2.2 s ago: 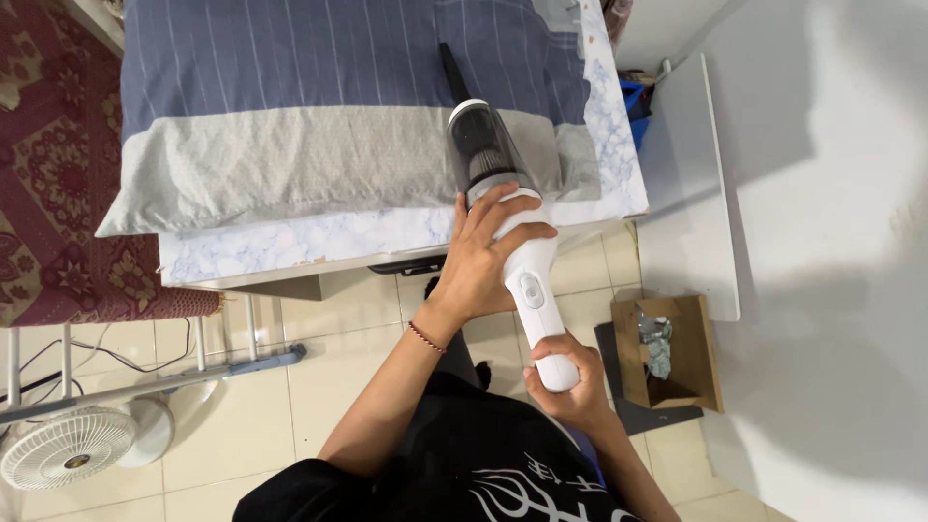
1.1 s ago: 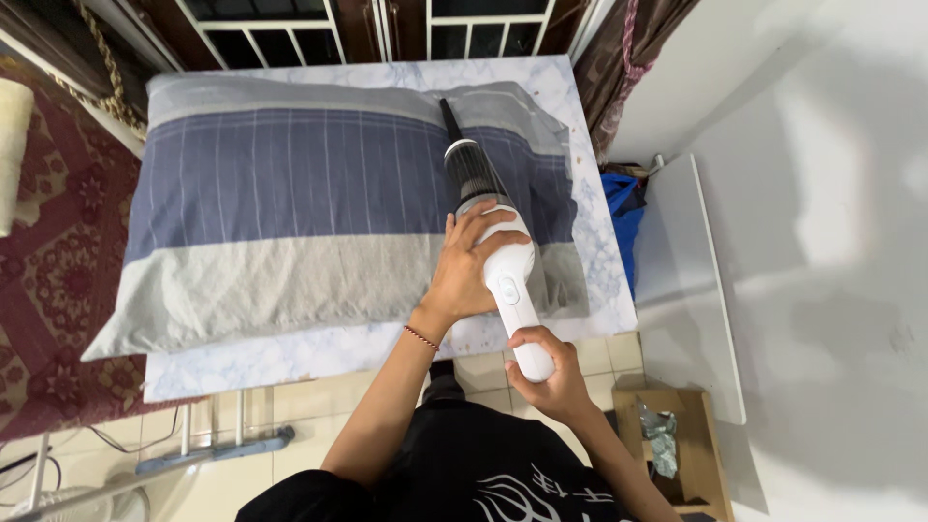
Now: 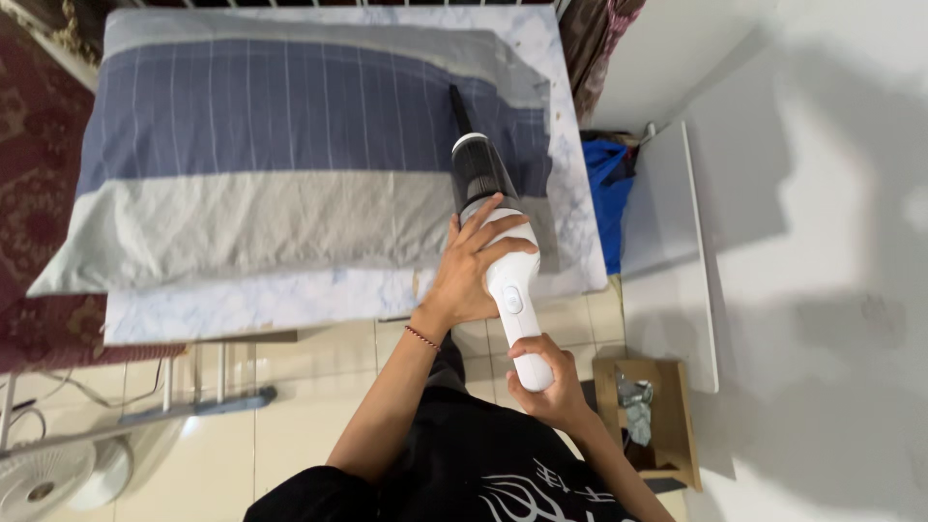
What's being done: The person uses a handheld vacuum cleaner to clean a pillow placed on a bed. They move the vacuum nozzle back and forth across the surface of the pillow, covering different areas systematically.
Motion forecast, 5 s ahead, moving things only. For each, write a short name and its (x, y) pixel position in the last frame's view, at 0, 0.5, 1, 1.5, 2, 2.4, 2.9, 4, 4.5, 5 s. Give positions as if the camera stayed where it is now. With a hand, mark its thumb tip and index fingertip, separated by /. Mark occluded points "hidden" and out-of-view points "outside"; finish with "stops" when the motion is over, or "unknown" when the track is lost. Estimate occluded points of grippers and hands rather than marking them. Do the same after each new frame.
white handheld vacuum cleaner: (500, 244) (503, 163) (541, 245) (566, 347) (487, 248) (452, 167) (452, 249) (390, 212) (360, 172) (346, 316)
left hand: (524, 294)/(530, 254) (522, 205)/(528, 165) (565, 294)/(577, 256) (599, 410)/(614, 366) (510, 296)/(523, 252) (468, 214)/(483, 174) (470, 309)/(485, 267) (403, 272)/(415, 226) (371, 225)/(380, 180) (359, 395)/(361, 338)
right hand: (512, 373)/(515, 352) (508, 276)/(511, 253) (552, 380)/(566, 356) (594, 498)/(619, 486) (500, 374)/(516, 362) (455, 285)/(466, 269) (456, 392)/(473, 377) (411, 352)/(425, 334) (373, 308)/(380, 286) (380, 499)/(388, 478)

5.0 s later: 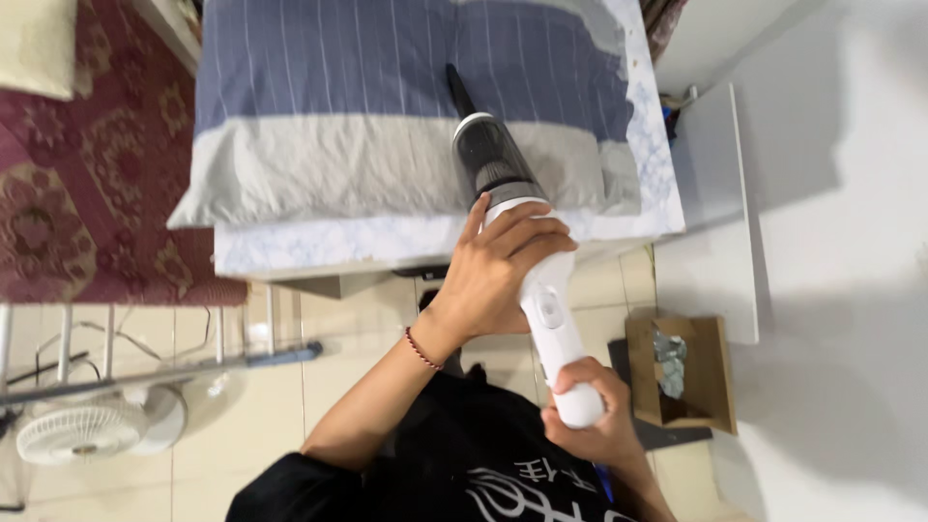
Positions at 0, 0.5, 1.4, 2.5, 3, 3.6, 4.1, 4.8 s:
white handheld vacuum cleaner: (522, 239) (483, 224) (413, 134) (379, 174) (355, 120) (352, 275) (333, 246) (260, 104)
left hand: (551, 309)/(566, 252) (503, 288)/(521, 238) (428, 194)/(441, 140) (394, 237)/(404, 180) (370, 165)/(380, 114) (365, 352)/(372, 299) (347, 315)/(352, 262) (275, 158)/(278, 102)
right hand: (547, 412)/(562, 391) (502, 378)/(515, 357) (418, 289)/(425, 266) (404, 337)/(409, 317) (379, 264)/(384, 240) (377, 445)/(385, 429) (362, 408)/(365, 394) (282, 252)/(279, 229)

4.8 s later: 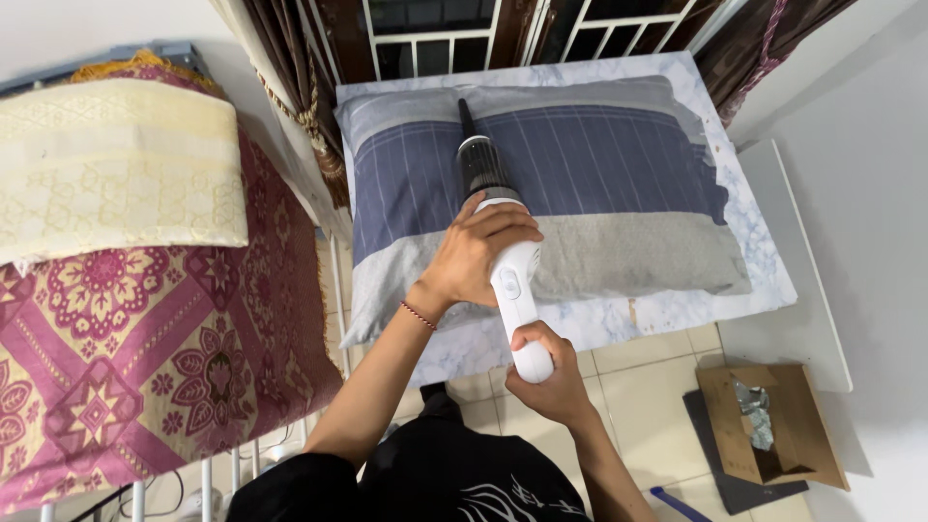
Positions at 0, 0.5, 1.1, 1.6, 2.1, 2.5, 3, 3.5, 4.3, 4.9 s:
white handheld vacuum cleaner: (499, 235) (539, 365) (535, 397) (458, 262) (477, 297) (518, 451) (485, 519) outside outside outside
left hand: (523, 285)/(538, 239) (577, 437)/(591, 391) (577, 469)/(585, 423) (484, 312)/(492, 266) (505, 358)/(515, 314) outside/(569, 486) outside outside outside outside
right hand: (514, 369)/(517, 349) outside/(577, 511) outside (480, 393)/(484, 377) (497, 438)/(507, 426) outside outside outside outside outside

